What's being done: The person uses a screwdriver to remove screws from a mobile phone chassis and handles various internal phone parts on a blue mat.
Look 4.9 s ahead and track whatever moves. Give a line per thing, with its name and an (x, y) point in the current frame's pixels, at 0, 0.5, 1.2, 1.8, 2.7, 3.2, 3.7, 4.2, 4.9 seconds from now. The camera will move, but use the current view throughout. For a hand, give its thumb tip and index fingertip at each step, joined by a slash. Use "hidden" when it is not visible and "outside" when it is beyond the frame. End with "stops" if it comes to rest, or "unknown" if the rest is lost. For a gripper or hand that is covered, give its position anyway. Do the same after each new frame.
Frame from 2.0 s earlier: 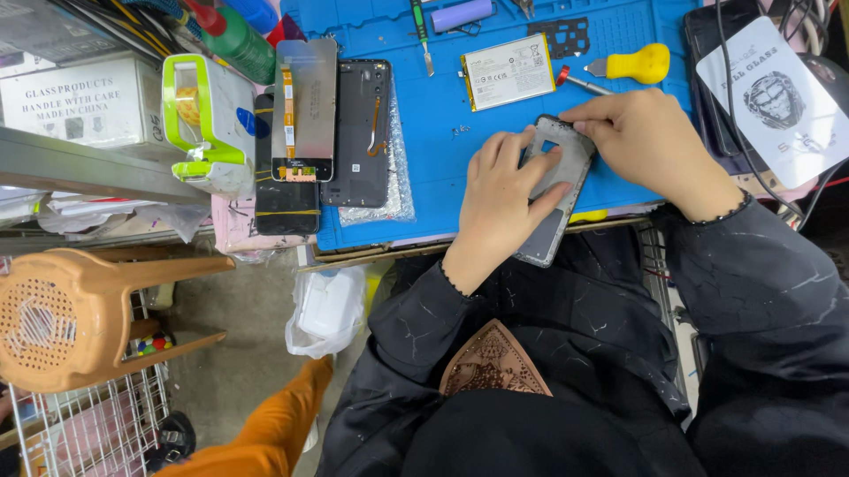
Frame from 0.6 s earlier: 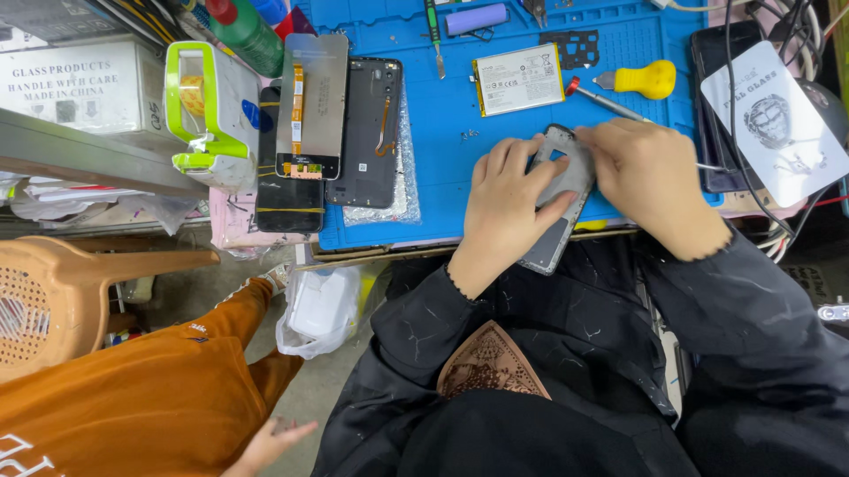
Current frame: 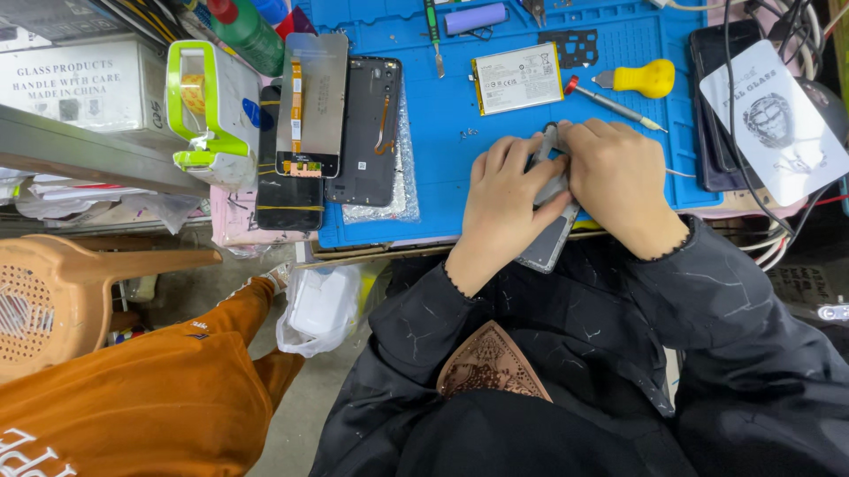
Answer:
right hand: (572, 144)/(565, 136) (580, 141)/(569, 133) (578, 134)/(565, 126) (583, 142)/(574, 129) (571, 132)/(574, 131) (570, 138)/(569, 129) (568, 126)/(563, 121) (593, 129)/(575, 117) (577, 125)/(567, 122)

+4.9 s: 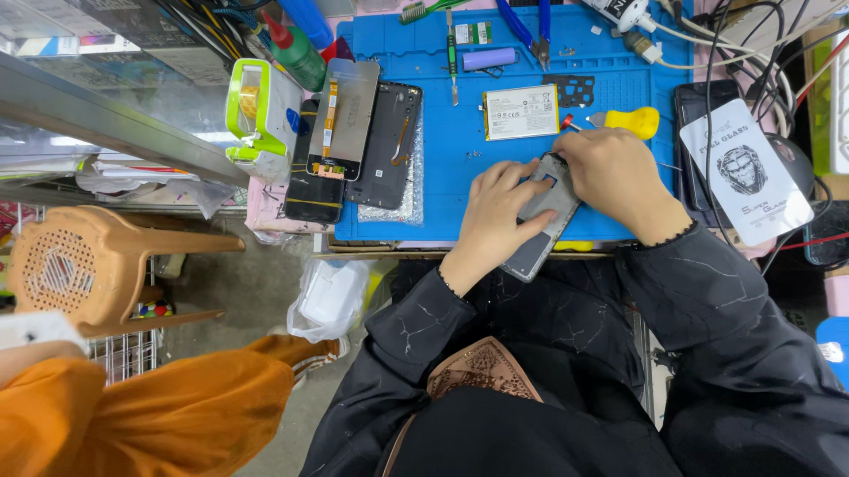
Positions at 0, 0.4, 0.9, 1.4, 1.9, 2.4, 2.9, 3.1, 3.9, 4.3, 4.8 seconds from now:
thin metal scraper blade: (564, 160) (562, 164) (575, 201) (581, 178) (557, 164) (579, 177) (576, 173) (576, 172) (574, 170) (568, 169) (574, 174)
left hand: (551, 217)/(549, 186) (552, 216)/(532, 162) (523, 197)/(538, 185) (567, 234)/(570, 188) (567, 233)/(567, 187) stops
right hand: (571, 157)/(563, 153) (575, 164)/(570, 161) (593, 209)/(584, 197) (602, 195)/(589, 181) (575, 179)/(565, 167) (595, 181)/(590, 176) (591, 184)/(582, 170) (591, 184)/(580, 173) (583, 178)/(577, 169) stops

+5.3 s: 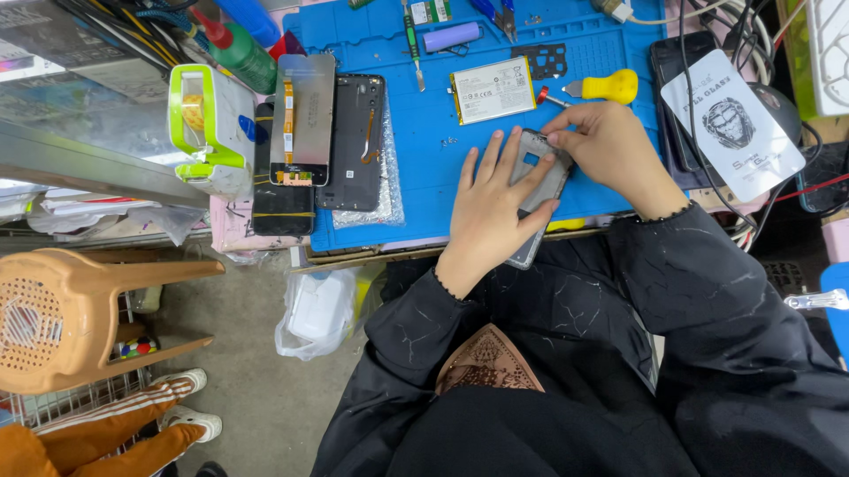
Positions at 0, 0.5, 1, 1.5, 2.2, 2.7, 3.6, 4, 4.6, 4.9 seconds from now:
thin metal scraper blade: (544, 135) (548, 139) (553, 143) (558, 147) hidden hidden hidden (557, 139) (555, 141) (549, 137)
right hand: (553, 141)/(549, 134) (580, 154)/(566, 142) (575, 155)/(558, 140) (581, 159)/(564, 145) (577, 153)/(561, 141) (576, 153)/(560, 140) (574, 151)/(560, 138) (574, 150)/(564, 140) (567, 148)/(565, 140) (556, 142)/(557, 137)

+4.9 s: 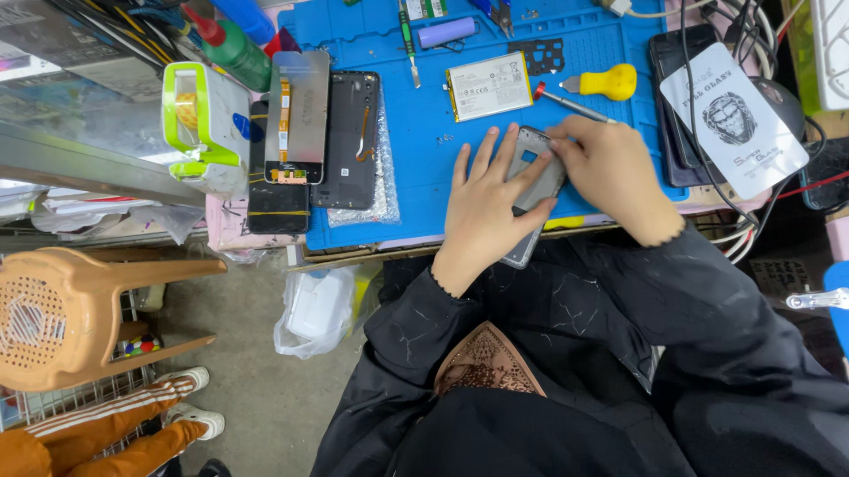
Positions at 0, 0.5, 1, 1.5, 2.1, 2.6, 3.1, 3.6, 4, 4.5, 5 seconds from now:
thin metal scraper blade: (547, 136) (558, 140) (530, 131) (532, 131) (528, 132) (527, 132) (585, 132) (576, 151) stops
left hand: (552, 203)/(549, 155) (552, 204)/(549, 154) (551, 203)/(548, 156) (553, 206)/(549, 157) (551, 205)/(546, 158) (553, 205)/(547, 158) (553, 204)/(537, 159) (574, 221)/(566, 161) stops
right hand: (554, 141)/(555, 136) (571, 149)/(568, 140) (543, 133)/(537, 127) (545, 132)/(536, 126) (542, 134)/(533, 126) (543, 132)/(531, 123) (597, 145)/(589, 127) (596, 166)/(587, 147) (594, 163)/(583, 147) stops

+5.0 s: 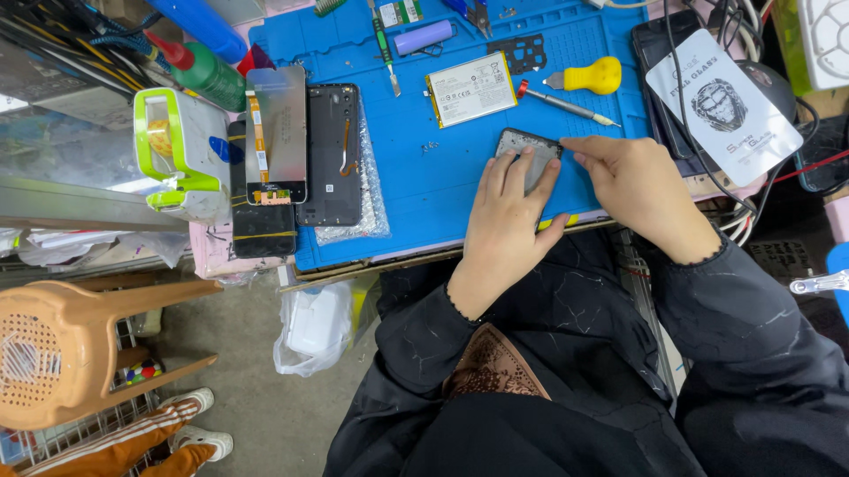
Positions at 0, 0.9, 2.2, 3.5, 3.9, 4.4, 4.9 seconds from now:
right hand: (583, 159)/(569, 141) (577, 152)/(563, 138) (569, 151)/(550, 138) (570, 151)/(560, 138) (567, 152)/(554, 138) (554, 149)/(542, 133) (569, 153)/(558, 139)

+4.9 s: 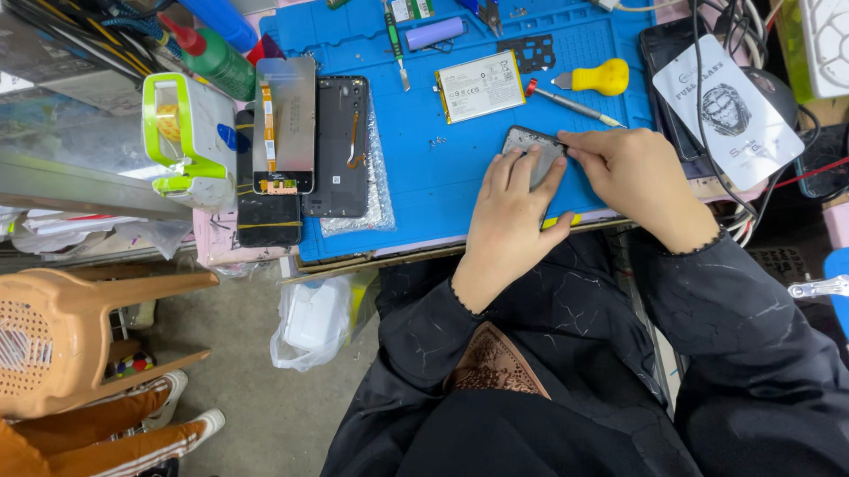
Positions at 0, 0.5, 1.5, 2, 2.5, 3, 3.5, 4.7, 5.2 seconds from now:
grey phone chassis frame: (521, 192) (521, 191) (526, 193) (513, 153) (552, 133) (549, 133) (561, 170) (550, 179) (550, 177)
thin metal scraper blade: (561, 144) (566, 147) (574, 151) (596, 154) (579, 133) (582, 135) (568, 129) (536, 147) (535, 147)
left hand: (570, 215)/(560, 158) (570, 216)/(559, 162) (560, 224)/(535, 155) (513, 204)/(531, 135) (580, 189)/(502, 86) (496, 150)/(472, 99) (514, 211)/(514, 183) (519, 206)/(509, 167) (521, 206)/(510, 168)
right hand: (577, 150)/(566, 136) (563, 150)/(549, 132) (580, 166)/(577, 142) (600, 167)/(594, 145) (558, 137)/(567, 146) (579, 141)/(584, 128) (568, 152)/(570, 146) (561, 158)/(546, 143) (563, 154)/(547, 142)

